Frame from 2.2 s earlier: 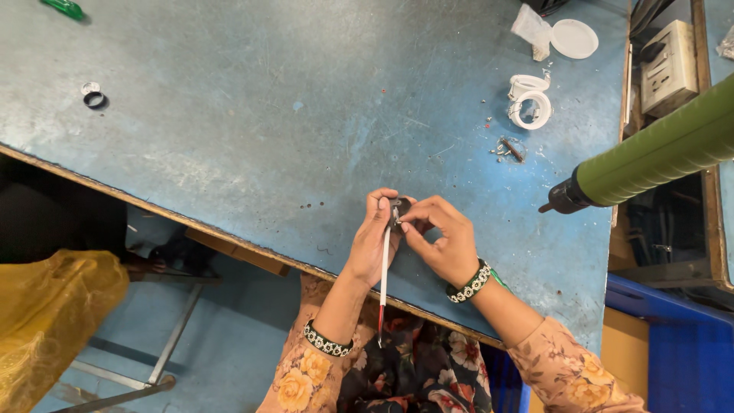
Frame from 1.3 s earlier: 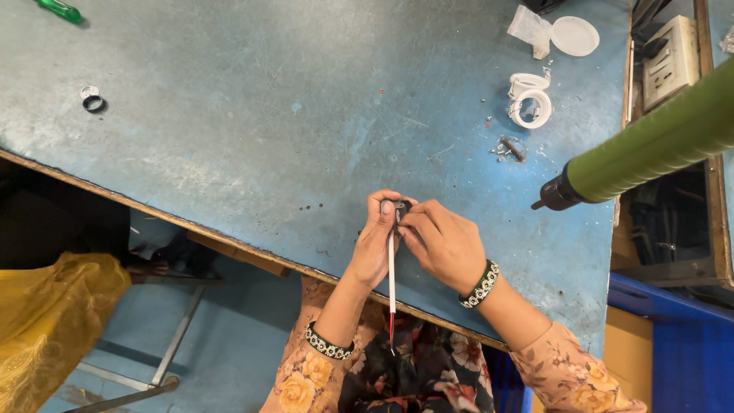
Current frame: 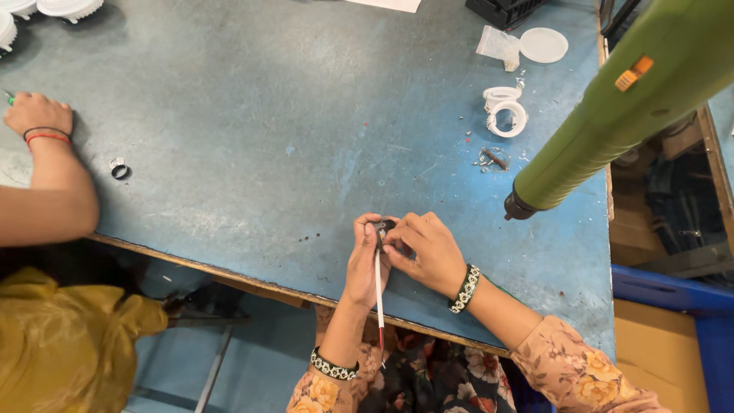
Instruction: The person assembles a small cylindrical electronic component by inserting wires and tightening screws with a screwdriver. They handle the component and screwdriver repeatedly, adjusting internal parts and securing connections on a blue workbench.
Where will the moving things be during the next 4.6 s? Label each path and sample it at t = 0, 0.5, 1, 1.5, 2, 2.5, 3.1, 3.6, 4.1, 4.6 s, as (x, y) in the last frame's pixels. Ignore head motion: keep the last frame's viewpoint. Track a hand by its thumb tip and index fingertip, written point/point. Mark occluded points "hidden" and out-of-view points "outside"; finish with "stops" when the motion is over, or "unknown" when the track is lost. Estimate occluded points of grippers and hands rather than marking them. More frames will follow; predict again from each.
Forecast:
small dark cylindrical component with white cable: (383, 232) (387, 227) (398, 240) stops
green-handled screwdriver: (492, 285) (492, 285) (492, 285) (483, 275) (445, 286) (451, 288) (457, 274) (455, 255) (456, 257) (461, 260)
left hand: (366, 225)/(380, 216) (371, 226)/(380, 215) (400, 239)/(399, 224) (372, 225)/(386, 219) (380, 228)/(391, 226) (392, 234)/(402, 230) (387, 229)/(398, 226) (384, 228)/(395, 223) (379, 227)/(391, 222) (388, 228)/(398, 224)
right hand: (389, 251)/(390, 241) (395, 248)/(390, 242) (404, 246)/(403, 250) (487, 295)/(495, 278) (455, 305)/(451, 293) (459, 310)/(454, 295) (480, 298)/(455, 287) (457, 275)/(458, 259) (455, 281)/(455, 265) (458, 287)/(471, 264)

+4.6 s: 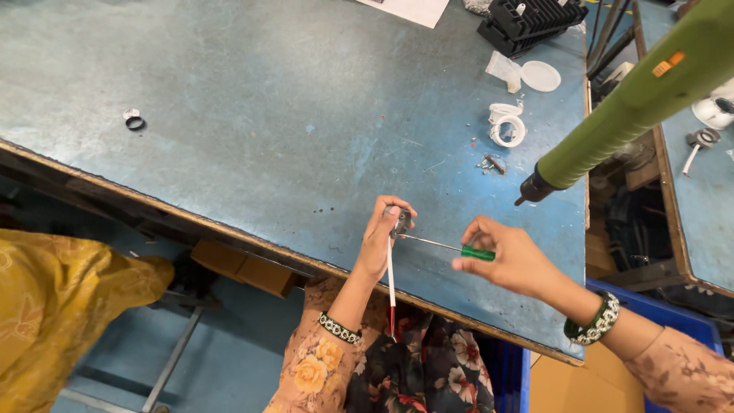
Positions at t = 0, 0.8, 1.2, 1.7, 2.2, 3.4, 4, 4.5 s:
right hand: (456, 264)/(468, 246) (458, 248)/(467, 238) (462, 249)/(472, 238) (465, 246)/(476, 231) (465, 246)/(475, 231) (459, 241)/(465, 238) (463, 247)/(466, 242) (442, 252)/(444, 242)

